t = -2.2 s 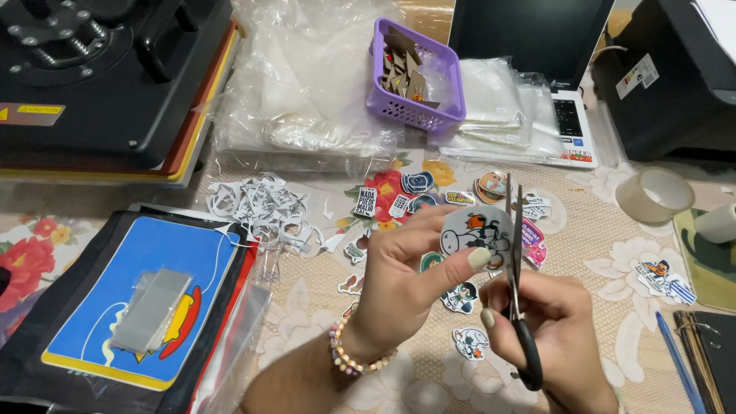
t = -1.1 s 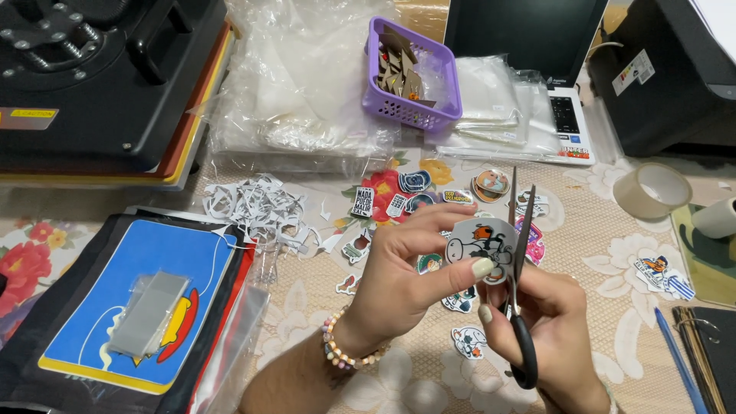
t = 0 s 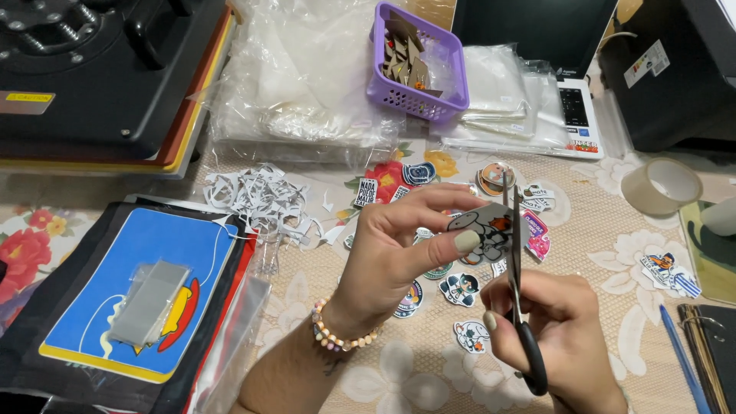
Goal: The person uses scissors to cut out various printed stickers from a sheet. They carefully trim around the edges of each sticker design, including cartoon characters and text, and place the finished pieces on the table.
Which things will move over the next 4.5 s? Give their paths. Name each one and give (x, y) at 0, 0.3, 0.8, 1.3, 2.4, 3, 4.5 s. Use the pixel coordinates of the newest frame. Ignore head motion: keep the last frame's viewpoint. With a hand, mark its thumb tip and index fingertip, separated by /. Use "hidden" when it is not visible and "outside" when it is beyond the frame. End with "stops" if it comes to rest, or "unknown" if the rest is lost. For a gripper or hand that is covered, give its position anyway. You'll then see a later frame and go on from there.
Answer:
black-handled scissors: (516, 287) (513, 288) (522, 285) (526, 284) (511, 287) (524, 286) (529, 279)
cartoon cow sticker: (483, 233) (482, 236) (493, 245) (495, 250) (473, 235) (488, 250) (498, 227)
left hand: (472, 240)/(465, 236) (475, 243)/(461, 253) (485, 253)/(474, 256) (495, 265)/(489, 260) (459, 232)/(448, 242) (481, 249)/(468, 258) (486, 244)/(482, 229)
right hand: (487, 314)/(494, 321) (479, 311)/(496, 317) (487, 306)/(509, 321) (489, 304)/(504, 314) (479, 315)/(495, 325) (486, 310)/(511, 322) (488, 303)/(504, 312)

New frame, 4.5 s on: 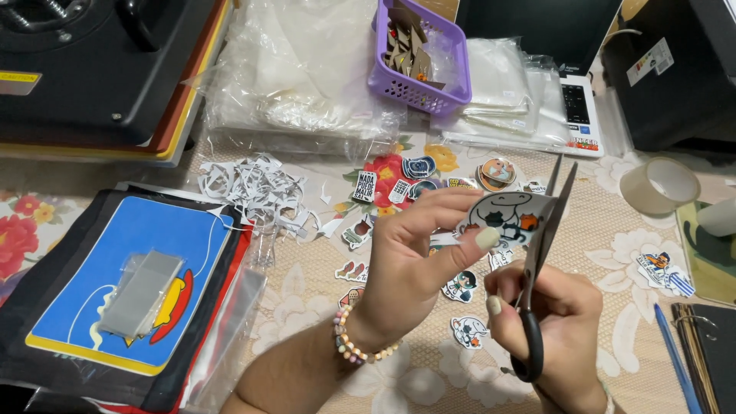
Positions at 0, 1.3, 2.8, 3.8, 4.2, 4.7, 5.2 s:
black-handled scissors: (531, 276) (521, 274) (504, 293) (504, 301) (506, 296) (515, 293) (508, 291)
cartoon cow sticker: (504, 222) (499, 225) (487, 236) (487, 243) (488, 252) (497, 252) (488, 269)
white sticker border offcut: hidden hidden (451, 254) (452, 260) (476, 270) (485, 262) hidden
left hand: (490, 239)/(487, 225) (472, 231)/(468, 229) (472, 241)/(448, 258) (463, 239)/(449, 244) (477, 243)/(471, 244) (476, 257)/(467, 251) (496, 279)/(490, 248)
right hand: (489, 299)/(505, 309) (484, 294)/(504, 305) (473, 315)/(488, 323) (474, 326)/(484, 330) (473, 319)/(490, 330) (480, 316)/(504, 329) (479, 316)/(493, 328)

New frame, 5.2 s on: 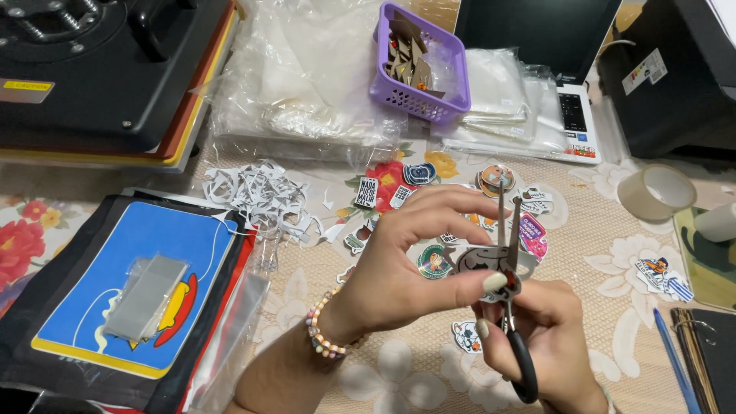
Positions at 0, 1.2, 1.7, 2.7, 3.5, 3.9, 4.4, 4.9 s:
black-handled scissors: (508, 294) (515, 292) (512, 294) (506, 304) (645, 238) (583, 268) (532, 274) (501, 311)
cartoon cow sticker: (488, 271) (507, 285) (477, 275) (451, 267) (543, 250) (537, 285) (499, 299) (468, 329)
white sticker border offcut: hidden (460, 260) (441, 237) (428, 223) (411, 222) (298, 154) (262, 158) hidden
left hand: (496, 281)/(490, 251) (493, 274)/(486, 265) (477, 248)/(469, 248) (461, 233)/(456, 229) (454, 233)/(419, 247) (323, 163)/(281, 195) (277, 159)/(248, 184) (326, 196)/(285, 135)
right hand: (479, 318)/(494, 330) (482, 316)/(487, 317) (477, 319)/(497, 333) (476, 332)/(499, 339) (562, 268)/(590, 266) (556, 291)/(565, 288) (510, 299)/(522, 296) (486, 329)/(501, 329)

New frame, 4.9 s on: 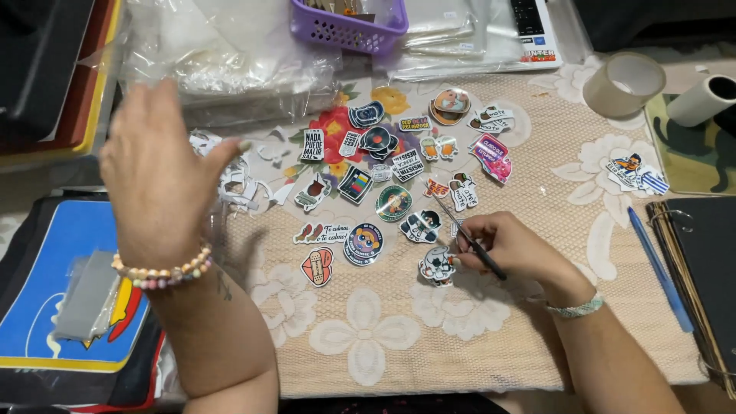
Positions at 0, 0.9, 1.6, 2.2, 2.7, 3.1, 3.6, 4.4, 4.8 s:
black-handled scissors: (469, 239) (505, 217) (494, 232) (489, 231) (485, 229) (484, 231) (482, 229) (497, 206) (638, 164)
cartoon cow sticker: (438, 265) (493, 271) (484, 279) (482, 280) (477, 276) (476, 279) (474, 275) (435, 272) (435, 272)
small triangular white paper scrap: (277, 197) (277, 197) (277, 197) (279, 191) (220, 151) hidden hidden hidden hidden
left hand: (248, 149)/(180, 87) (442, 263)/(439, 263) (182, 144)/(188, 146) (273, 201)/(271, 191) (217, 163)/(218, 156) (292, 166)/(298, 135) (263, 166)/(262, 177) (237, 158)/(225, 151) (341, 127)/(327, 117)
right hand: (457, 260)/(471, 258) (502, 271)/(506, 251) (496, 277)/(503, 257) (493, 277)/(501, 257) (488, 273)/(493, 257) (485, 275)/(492, 259) (488, 270)/(493, 256) (474, 236)/(481, 224) (612, 151)/(616, 162)

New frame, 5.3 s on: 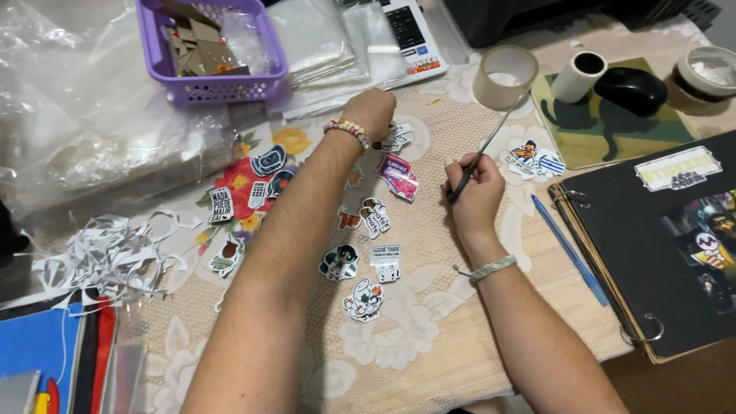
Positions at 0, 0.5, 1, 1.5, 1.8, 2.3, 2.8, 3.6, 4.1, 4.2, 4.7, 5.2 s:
black-handled scissors: (477, 159) (473, 158) (381, 225) (323, 272) (313, 274) (324, 281) (343, 293) (364, 308) (360, 314) (361, 314) (366, 322) (372, 322)
"mate" sticker with gourd drawing: (397, 130) (389, 106) (294, 185) (265, 237) (243, 250) (251, 258) (274, 273) (304, 277) (311, 278) (312, 278) (321, 277) (325, 280)
left hand: (384, 127)/(384, 125) (373, 115)/(387, 105) (312, 197)/(303, 212) (281, 248)/(277, 267) (264, 260)/(253, 290) (275, 267)/(262, 297) (292, 290)/(304, 267) (312, 299)/(317, 314) (317, 298)/(313, 309) (315, 299)/(312, 304) (316, 299)/(316, 293) (318, 299)/(317, 297)
right hand: (447, 161)/(459, 163) (446, 165)/(456, 169) (356, 259)/(368, 246) (286, 307)/(320, 301) (276, 314)/(308, 305) (285, 317)/(318, 312) (312, 325)/(336, 326) (328, 338)/(357, 340) (328, 346)/(357, 345) (328, 347)/(357, 344) (340, 354)/(364, 356) (348, 355)/(370, 360)

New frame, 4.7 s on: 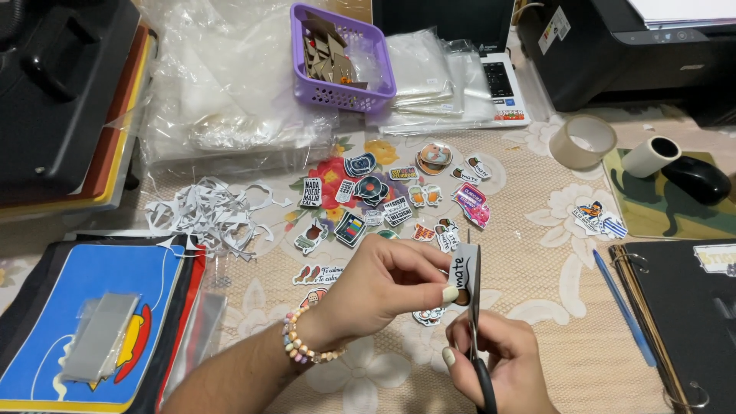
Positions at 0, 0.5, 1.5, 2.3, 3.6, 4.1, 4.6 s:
black-handled scissors: (474, 328) (476, 329) (475, 324) (477, 327) (483, 329) (490, 323) (509, 322)
"mate" sticker with gourd drawing: (462, 277) (467, 281) (467, 282) (471, 301) (455, 273) (471, 259) (494, 281)
left hand: (451, 296)/(453, 290) (452, 295)/(457, 293) (450, 297)/(452, 293) (459, 318)/(459, 308) (430, 268)/(431, 269) (465, 279)/(468, 263) (488, 290)/(492, 286)
right hand: (446, 350)/(465, 357) (450, 353)/(469, 363) (448, 346)/(466, 354) (454, 344)/(450, 335) (458, 349)/(475, 361) (461, 347)/(477, 354) (474, 340)/(496, 351)

